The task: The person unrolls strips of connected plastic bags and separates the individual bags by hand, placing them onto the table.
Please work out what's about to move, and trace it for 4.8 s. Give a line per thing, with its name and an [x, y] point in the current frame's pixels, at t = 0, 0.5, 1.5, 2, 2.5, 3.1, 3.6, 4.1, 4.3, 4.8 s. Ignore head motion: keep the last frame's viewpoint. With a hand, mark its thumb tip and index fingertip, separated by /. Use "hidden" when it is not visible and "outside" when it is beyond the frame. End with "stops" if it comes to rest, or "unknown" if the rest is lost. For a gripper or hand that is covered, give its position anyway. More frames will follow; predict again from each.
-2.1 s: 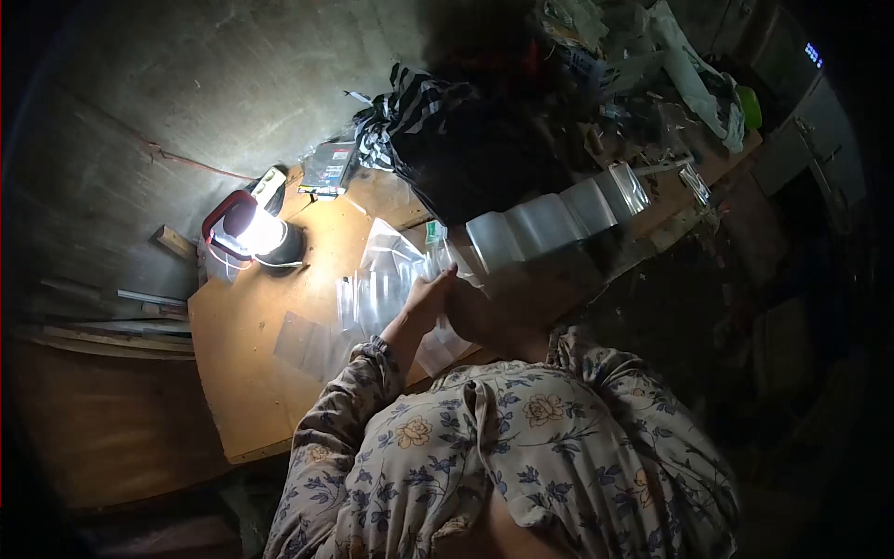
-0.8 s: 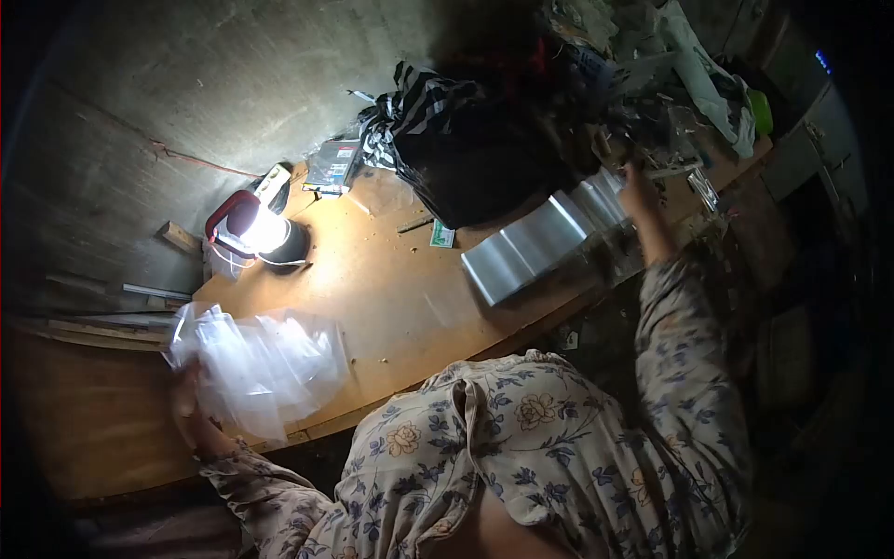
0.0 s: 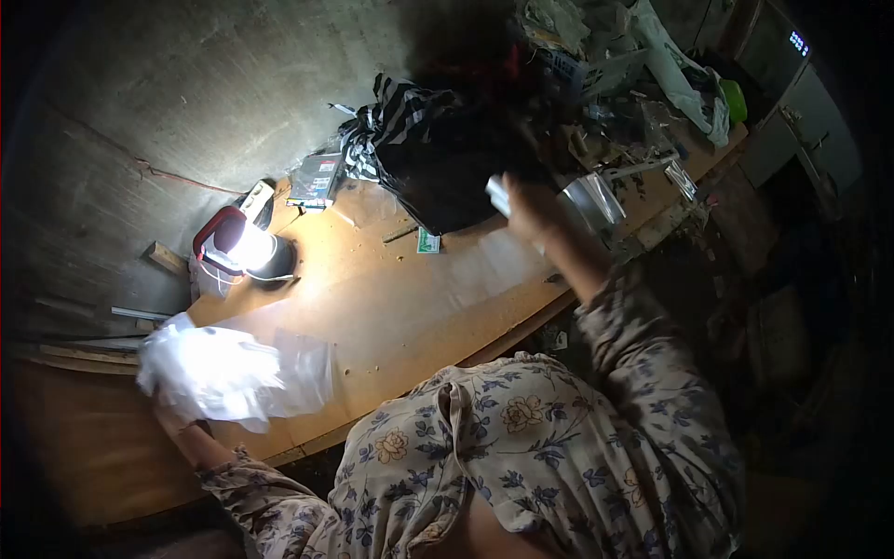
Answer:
folded stack of plastic bag strip: [548, 207] [562, 163] [551, 221] [551, 221] [573, 204] [536, 216] [527, 229] [524, 208] [563, 140] [551, 210]
loose bunch of clear plastic bags: [223, 372] [269, 353] [375, 308] [398, 297] [396, 295] [211, 350] [240, 352] [192, 366] [165, 381] [188, 372]
right hand: [510, 200]/[509, 185] [645, 101]/[641, 73] [447, 243]/[444, 227] [456, 260]/[462, 227] [531, 203]/[534, 186] [624, 150]/[622, 127] [459, 287]/[454, 253] [502, 178]/[505, 176] [593, 74]/[591, 49] [545, 189]/[555, 168]

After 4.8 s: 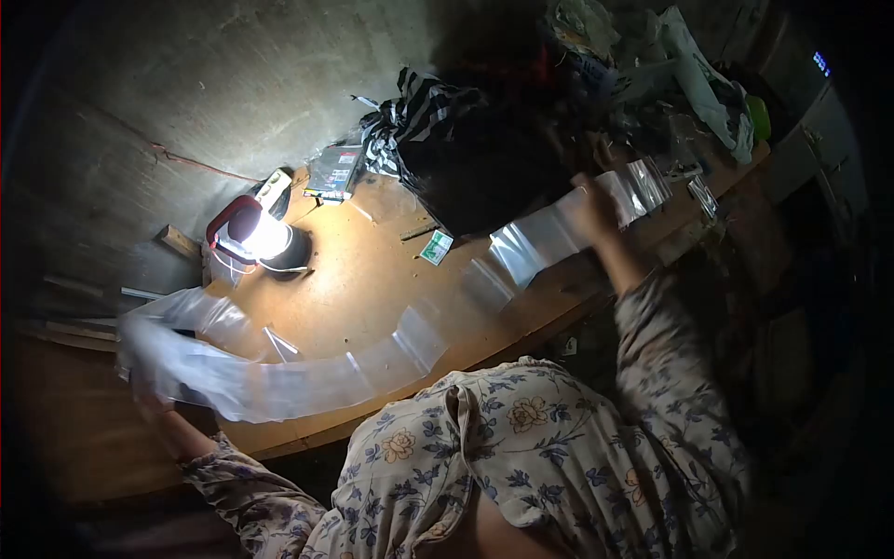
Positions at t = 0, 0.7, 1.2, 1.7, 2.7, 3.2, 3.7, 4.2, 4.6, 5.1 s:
folded stack of plastic bag strip: [573, 224] [567, 234] [581, 224] [587, 186] [562, 229] [584, 166] [570, 233] [570, 233] [570, 232] [580, 195]
loose bunch of clear plastic bags: [196, 361] [389, 315] [393, 321] [248, 340] [213, 365] [176, 384] [286, 343] [383, 318] [377, 322] [291, 333]
left hand: [146, 353]/[150, 346] [433, 293]/[446, 301] [420, 310]/[430, 306] [183, 379]/[189, 362] [157, 385]/[159, 376] [125, 408]/[123, 400] [253, 346]/[250, 335] [403, 309]/[415, 308] [383, 319]/[386, 324] [234, 348]/[241, 337]
right hand: [567, 200]/[580, 179] [430, 332]/[426, 324] [507, 238]/[514, 221] [683, 118]/[675, 101] [507, 234]/[510, 230] [668, 111]/[665, 91] [482, 289]/[497, 263] [410, 335]/[405, 318] [491, 265]/[497, 242] [590, 180]/[590, 155]

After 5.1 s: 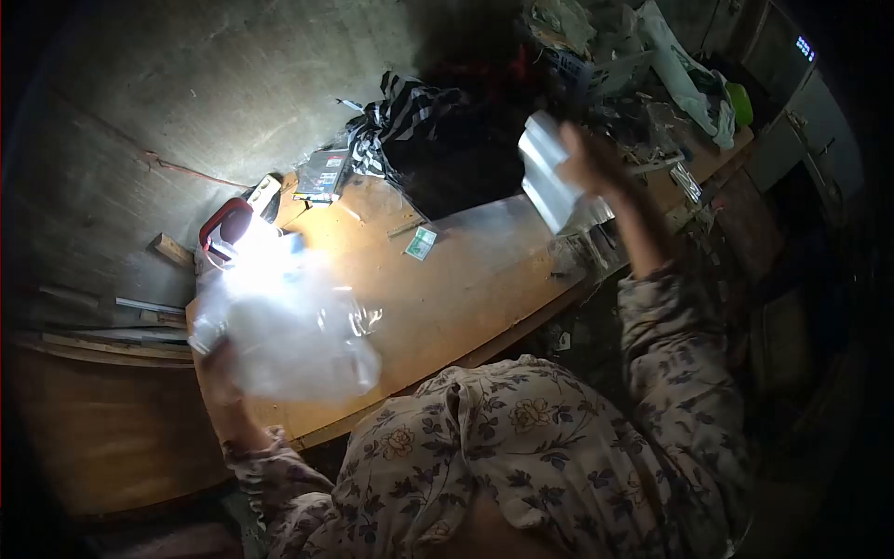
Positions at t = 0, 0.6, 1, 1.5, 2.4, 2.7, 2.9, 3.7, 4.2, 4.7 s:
folded stack of plastic bag strip: [559, 179] [533, 233] [527, 232] [527, 232] [563, 189] [558, 214] [556, 216] [539, 193] [516, 221] [511, 234]
loose bunch of clear plastic bags: [282, 328] [216, 374] [296, 344] [350, 332] [215, 352] [207, 372] [213, 372] [180, 374] [164, 413] [320, 333]
left hand: [226, 344]/[233, 334] [165, 386]/[169, 376] [275, 346]/[278, 341] [383, 327]/[385, 329] [182, 369]/[185, 364] [164, 385]/[167, 381] [165, 388]/[169, 385] [136, 397]/[140, 394] [124, 415]/[129, 412] [289, 337]/[293, 347]
right hand: [566, 163]/[565, 139] [531, 216]/[537, 197] [430, 310]/[428, 299] [430, 298]/[428, 273] [639, 127]/[638, 118] [522, 241]/[525, 212] [500, 270]/[499, 243] [525, 178]/[528, 171] [606, 155]/[605, 135] [435, 301]/[439, 279]

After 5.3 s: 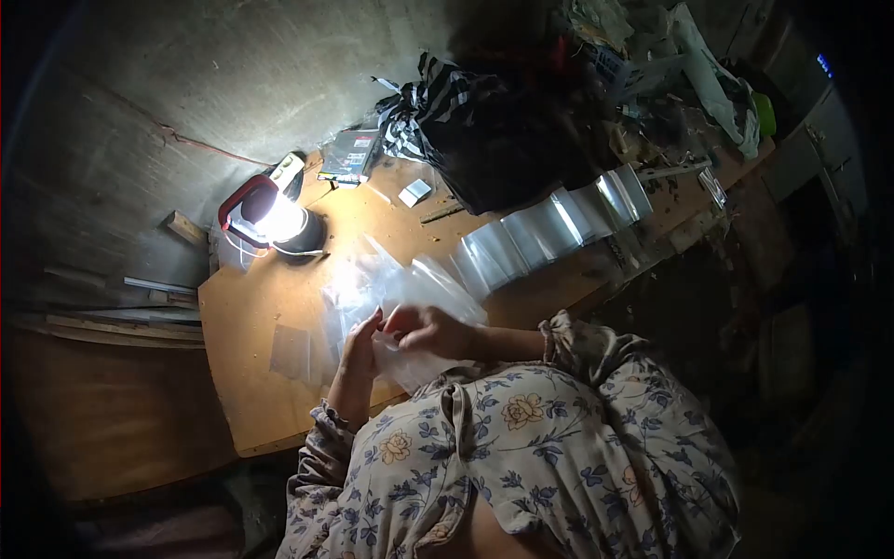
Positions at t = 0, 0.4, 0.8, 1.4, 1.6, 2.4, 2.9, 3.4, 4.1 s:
folded stack of plastic bag strip: [552, 231] [554, 225] [540, 202] [587, 206] [594, 208] [594, 208] [598, 204] [625, 146] [581, 226]
loose bunch of clear plastic bags: [384, 307] [318, 342] [251, 365] [221, 389] [311, 352] [394, 310] [387, 300] [385, 311] [359, 318]
left hand: [375, 311]/[389, 313] [258, 347]/[256, 332] [213, 365]/[215, 343] [202, 364]/[201, 349] [305, 334]/[301, 334] [442, 289]/[420, 277] [433, 296]/[441, 303] [345, 293]/[356, 300] [267, 289]/[274, 289]
right hand: [406, 335]/[391, 324] [476, 271]/[485, 237] [538, 193]/[537, 181] [570, 180]/[580, 163] [480, 263]/[497, 241] [467, 293]/[466, 289] [512, 226]/[520, 204] [664, 112]/[660, 98] [498, 260]/[507, 231]

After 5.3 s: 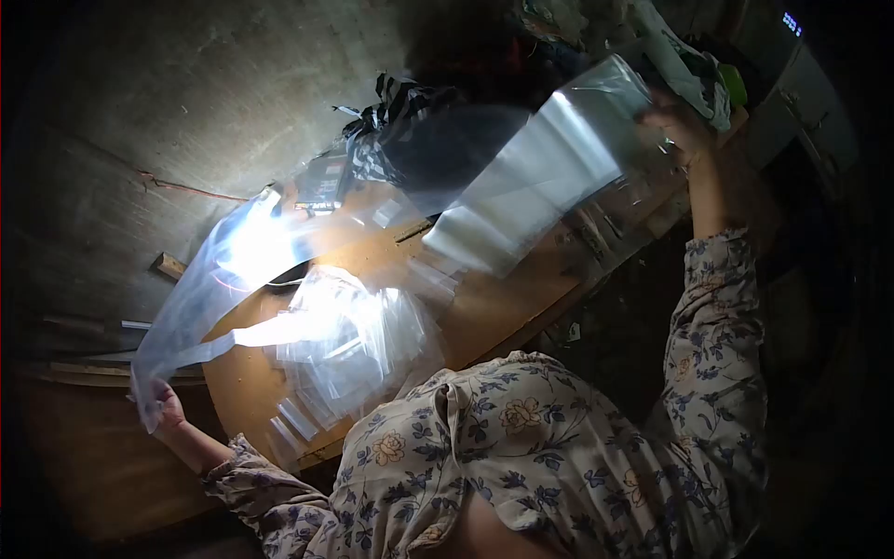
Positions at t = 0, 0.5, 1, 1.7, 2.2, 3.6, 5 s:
folded stack of plastic bag strip: [545, 165] [579, 222] [572, 230] [586, 218] [585, 148] [554, 225] [584, 137]
loose bunch of clear plastic bags: [328, 335] [331, 345] [354, 334] [355, 314] [308, 336] [362, 316] [333, 325]
left hand: [133, 395]/[136, 384] [124, 393]/[124, 384] [382, 293]/[388, 300] [405, 285]/[409, 293] [187, 332]/[195, 337] [395, 272]/[402, 284] [270, 303]/[271, 299]
right hand: [643, 117]/[628, 96] [512, 238]/[532, 212] [432, 274]/[438, 274] [518, 225]/[524, 211] [678, 91]/[677, 83] [459, 267]/[462, 264] [634, 76]/[628, 63]

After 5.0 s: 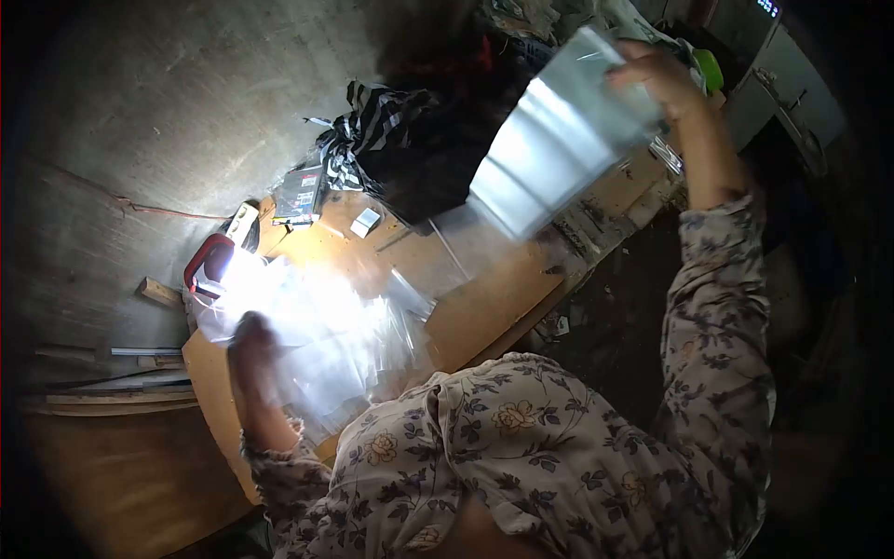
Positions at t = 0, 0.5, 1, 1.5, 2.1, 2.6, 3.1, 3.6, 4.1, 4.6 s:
folded stack of plastic bag strip: [562, 137] [541, 210] [562, 197] [580, 126] [574, 202] [574, 202] [579, 197] [606, 120] [533, 225] [539, 220]
loose bunch of clear plastic bags: [321, 342] [294, 355] [292, 353] [267, 380] [323, 348] [350, 324] [353, 324] [301, 348] [266, 368] [310, 344]
left hand: [257, 326]/[258, 321] [193, 373]/[202, 355] [188, 377]/[195, 359] [142, 393]/[129, 378] [222, 321]/[225, 313] [403, 275]/[417, 282] [404, 295]/[405, 289] [231, 348]/[235, 336] [185, 375]/[187, 362] [260, 331]/[264, 315]
right hand: [612, 73]/[605, 60] [544, 184]/[551, 163] [496, 217]/[499, 211] [638, 72]/[636, 60] [455, 261]/[473, 237] [414, 322]/[410, 311] [504, 216]/[511, 211] [655, 64]/[649, 48] [529, 206]/[535, 186] [447, 290]/[457, 286]

